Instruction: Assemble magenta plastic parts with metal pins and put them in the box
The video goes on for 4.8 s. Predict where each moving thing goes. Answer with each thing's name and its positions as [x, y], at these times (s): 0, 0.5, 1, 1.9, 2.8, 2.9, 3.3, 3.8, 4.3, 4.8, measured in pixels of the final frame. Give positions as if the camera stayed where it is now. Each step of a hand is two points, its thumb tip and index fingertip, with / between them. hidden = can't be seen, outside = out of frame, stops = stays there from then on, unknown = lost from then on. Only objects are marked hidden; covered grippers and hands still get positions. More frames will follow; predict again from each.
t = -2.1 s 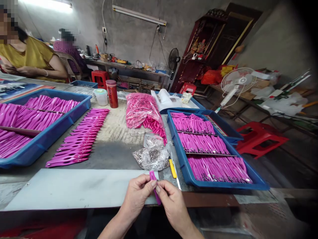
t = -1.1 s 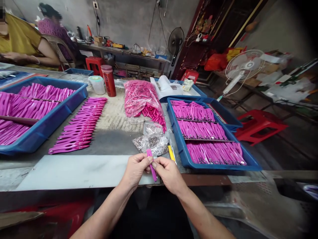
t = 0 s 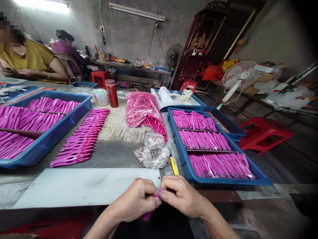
long magenta plastic part: [155, 200] [155, 184] [151, 168] [146, 166] [149, 173] [151, 175] [153, 178] [154, 179] stops
small dark pink plastic tip: hidden hidden hidden hidden [163, 161] [163, 165] [162, 171] [163, 175] [163, 176] [163, 177]
left hand: [160, 198]/[155, 213] [162, 184]/[163, 189] [149, 171]/[150, 170] [144, 167]/[146, 163] [148, 176]/[150, 173] [149, 178]/[152, 176] [152, 181]/[153, 180] [152, 183]/[154, 181] stops
right hand: [160, 191]/[165, 200] [162, 174]/[167, 185] [157, 161]/[160, 170] [161, 129]/[159, 131] [162, 154]/[167, 157] [163, 156]/[167, 162] [164, 161]/[167, 169] [165, 163]/[168, 173] [165, 165]/[169, 175] [165, 167]/[168, 177]

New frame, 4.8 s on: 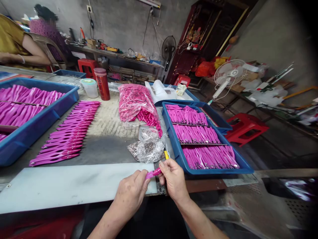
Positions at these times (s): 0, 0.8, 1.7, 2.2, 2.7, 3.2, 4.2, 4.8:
long magenta plastic part: [149, 175] [147, 179] [148, 180] [148, 178] [147, 179] [143, 172] [140, 171] [141, 171]
small dark pink plastic tip: [157, 172] [153, 174] [154, 178] [153, 177] [153, 177] [149, 170] [146, 169] [146, 169]
left hand: [148, 179]/[149, 177] [146, 181]/[147, 178] [146, 182]/[148, 181] [146, 180]/[147, 181] [144, 181]/[146, 182] [142, 174]/[142, 174] [139, 172]/[140, 173] [139, 172]/[139, 176]
right hand: [160, 161]/[163, 171] [152, 178]/[150, 172] [153, 180]/[149, 179] [152, 179]/[148, 178] [152, 180]/[148, 179] [153, 171]/[147, 165] [152, 149]/[150, 151] [152, 150]/[153, 156]

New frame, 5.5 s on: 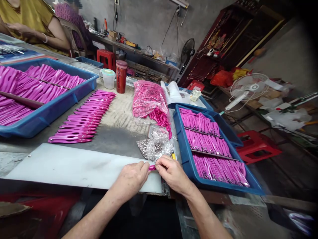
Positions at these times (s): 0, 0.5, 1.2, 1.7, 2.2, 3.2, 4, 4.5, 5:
right hand: [157, 165]/[157, 171] [158, 166]/[157, 173] [155, 165]/[158, 170] [160, 147]/[158, 150] [159, 147]/[157, 150] [159, 166]/[160, 172] [161, 167]/[160, 173] [158, 168]/[159, 175] [157, 167]/[157, 174]

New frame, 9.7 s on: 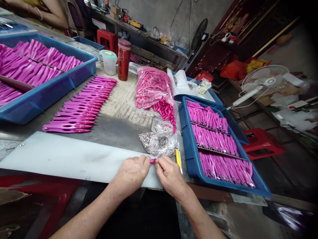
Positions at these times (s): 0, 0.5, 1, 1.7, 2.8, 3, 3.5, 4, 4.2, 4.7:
left hand: [146, 164]/[146, 166] [146, 163]/[146, 166] [145, 164]/[146, 166] [147, 163]/[146, 166] [152, 166]/[148, 167] stops
right hand: [158, 163]/[155, 170] [158, 162]/[156, 170] [157, 163]/[156, 171] [157, 164]/[157, 172] [161, 161]/[158, 165] [161, 160]/[158, 165] [161, 161]/[159, 165] [164, 167]/[161, 174] [160, 167]/[158, 175] [160, 167]/[157, 174]

